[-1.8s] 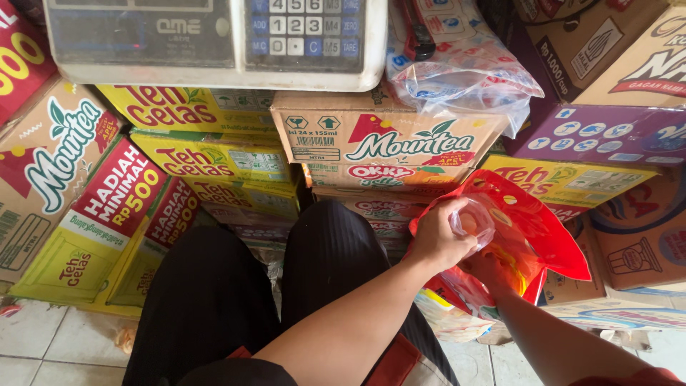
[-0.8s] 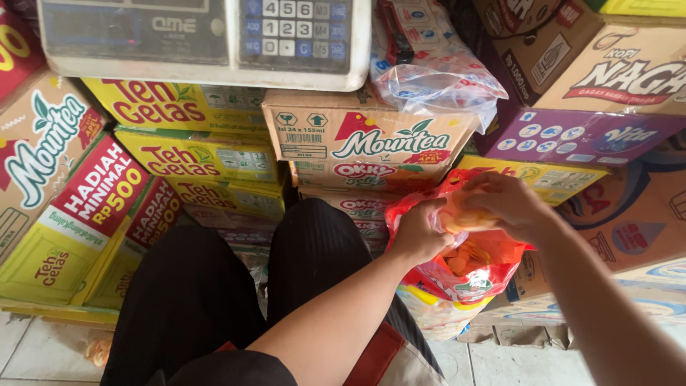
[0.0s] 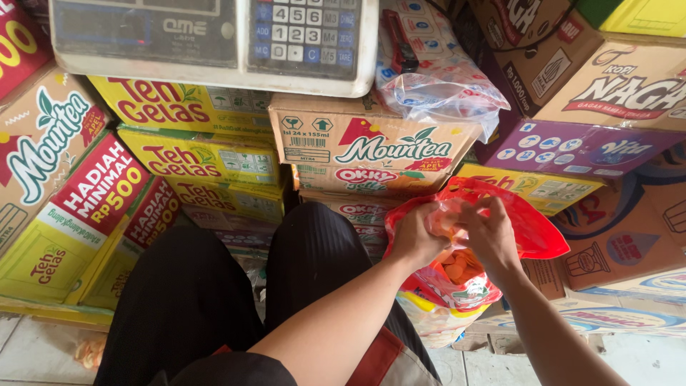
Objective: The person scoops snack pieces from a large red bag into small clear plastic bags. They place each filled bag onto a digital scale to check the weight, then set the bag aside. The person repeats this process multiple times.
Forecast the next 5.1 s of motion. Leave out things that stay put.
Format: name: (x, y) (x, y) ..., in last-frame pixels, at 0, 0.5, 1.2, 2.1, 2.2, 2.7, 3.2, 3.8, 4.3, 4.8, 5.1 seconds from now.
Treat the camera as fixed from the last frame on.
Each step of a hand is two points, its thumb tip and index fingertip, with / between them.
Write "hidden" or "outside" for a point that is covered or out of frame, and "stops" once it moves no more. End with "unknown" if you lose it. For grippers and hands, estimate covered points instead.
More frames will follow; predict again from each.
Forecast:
small clear plastic bag: (446, 222) (443, 219) (438, 224) (457, 218) (459, 215) (462, 212) (459, 209) (462, 211) (459, 216) (452, 223) (452, 221)
left hand: (448, 241)/(436, 204) (446, 233)/(434, 199) (428, 231)/(422, 232) (437, 212)/(429, 212) (439, 210)/(430, 209) (443, 208)/(434, 206) (442, 207)/(435, 205) (442, 208)/(434, 207) (438, 210)/(431, 210) (430, 221)/(440, 203) (445, 222)/(438, 197)
right hand: (466, 206)/(471, 210) (455, 219)/(460, 204) (466, 214)/(460, 203) (442, 267)/(440, 261) (432, 275)/(429, 269) (430, 269)/(428, 261) (418, 284)/(413, 278) (418, 286)/(411, 281) (415, 286)/(408, 281) (433, 270)/(430, 262) (425, 276)/(420, 269)

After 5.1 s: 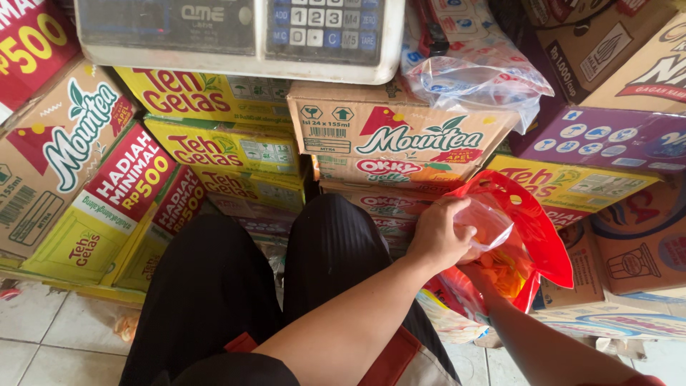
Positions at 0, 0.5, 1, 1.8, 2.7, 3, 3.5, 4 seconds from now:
small clear plastic bag: (482, 226) (482, 221) (481, 214) (466, 221) (471, 234) (465, 233) (471, 233) (475, 231)
handful of orange crackers: hidden hidden hidden (486, 253) (480, 220) (469, 223) hidden hidden
left hand: (473, 227)/(467, 199) (468, 223)/(464, 196) (466, 213)/(466, 188) (458, 226)/(447, 193) (470, 248)/(461, 204) (468, 249)/(465, 216) (469, 246)/(460, 205) (466, 242)/(461, 201)
right hand: (448, 279)/(443, 271) (461, 270)/(457, 261) (455, 274)/(448, 268) (487, 266)/(479, 251) (487, 230)/(475, 209) (479, 249)/(467, 226) (489, 232)/(463, 228) (522, 236)/(510, 236)

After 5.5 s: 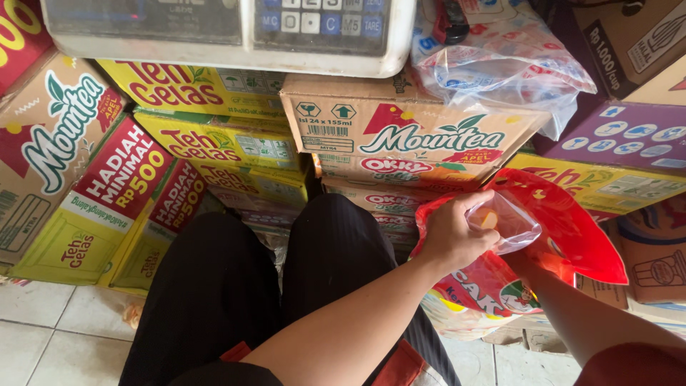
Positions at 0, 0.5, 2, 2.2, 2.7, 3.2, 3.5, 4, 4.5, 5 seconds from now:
small clear plastic bag: (502, 224) (500, 230) (467, 263) (468, 261) (480, 252) (491, 255) (483, 264) (475, 265) (477, 257) (477, 256)
left hand: (495, 235)/(489, 192) (492, 239)/(486, 196) (472, 285)/(468, 233) (468, 280)/(466, 233) (471, 280)/(467, 226) (478, 277)/(477, 222) (481, 280)/(479, 231) (472, 274)/(466, 229) (456, 251)/(457, 219) (461, 243)/(463, 212)
right hand: (470, 234)/(462, 222) (471, 239)/(465, 226) (474, 280)/(458, 253) (477, 278)/(458, 248) (493, 262)/(501, 237) (540, 243)/(538, 229) (501, 255)/(483, 250) (472, 266)/(452, 254) (513, 263)/(506, 254) (464, 287)/(459, 278)

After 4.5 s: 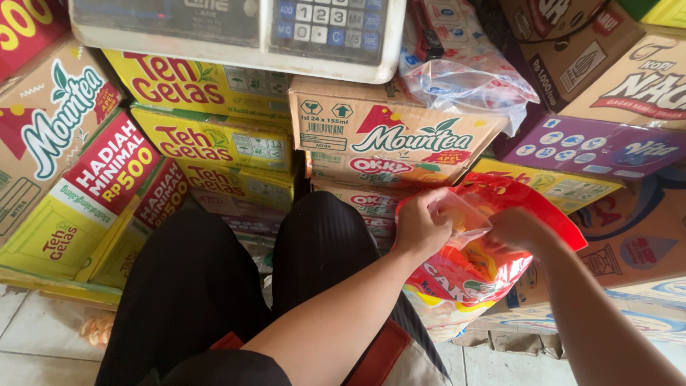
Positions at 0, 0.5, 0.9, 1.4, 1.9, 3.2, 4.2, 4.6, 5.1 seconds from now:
left hand: (445, 215)/(445, 189) (449, 208)/(450, 182) (452, 215)/(454, 186) (455, 212)/(452, 181) (446, 221)/(447, 187) (450, 239)/(452, 204) (453, 236)/(454, 199) (454, 232)/(457, 199) (453, 226)/(457, 194)
right hand: (487, 238)/(481, 232) (445, 265)/(440, 258) (447, 251)/(444, 242) (449, 259)/(446, 249) (457, 263)/(453, 252) (470, 239)/(464, 201) (496, 232)/(488, 223) (448, 269)/(444, 260) (443, 262)/(444, 256)

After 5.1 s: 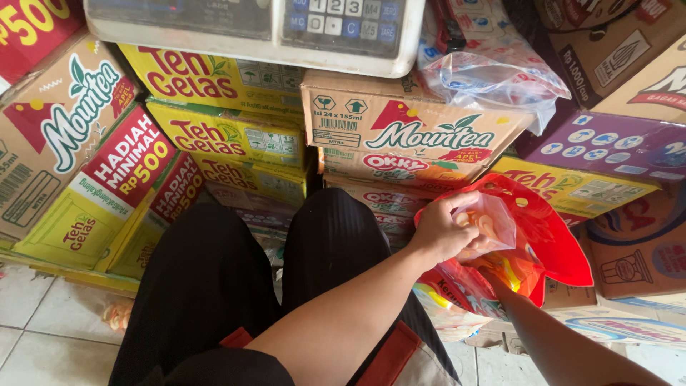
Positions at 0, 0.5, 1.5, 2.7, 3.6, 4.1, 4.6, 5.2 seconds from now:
small clear plastic bag: (486, 227) (486, 226) (476, 238) (481, 268) (200, 285) hidden hidden hidden
left hand: (470, 229)/(475, 195) (471, 229)/(477, 193) (463, 243)/(466, 206) (484, 251)/(496, 214) unknown
right hand: (458, 265)/(459, 258) (459, 266)/(466, 263) (516, 214)/(513, 204) (527, 236)/(532, 245) unknown

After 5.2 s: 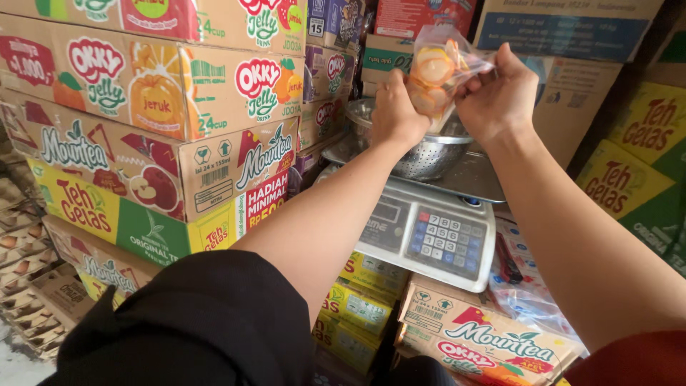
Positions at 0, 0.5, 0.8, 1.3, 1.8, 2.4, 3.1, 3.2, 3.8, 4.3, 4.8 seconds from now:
small clear plastic bag: (437, 84) (422, 97) (423, 96) (421, 97) (423, 92) (428, 104) (426, 96) (424, 95) (423, 107) stops
few round yellow-edged crackers: hidden hidden hidden hidden hidden (422, 77) (444, 69) (449, 68) (490, 82) (509, 198) (589, 299)
left hand: (428, 118)/(403, 78) (413, 126)/(399, 100) (409, 118)/(402, 104) (392, 126)/(389, 113) (433, 99)/(396, 51) (420, 100)/(410, 79) (419, 108)/(407, 83) (425, 114)/(404, 88) (445, 166)/(462, 163) (467, 212)/(486, 201) (541, 297)/(567, 287)
right hand: (506, 45)/(495, 64) (476, 75)/(466, 91) (464, 102)/(463, 99) (447, 122)/(446, 116) (451, 56)/(438, 51) (419, 92)/(425, 69) (442, 77)/(447, 56) (448, 79)/(452, 60) (494, 79)/(492, 71) (521, 195)/(515, 183) (599, 299)/(592, 275)

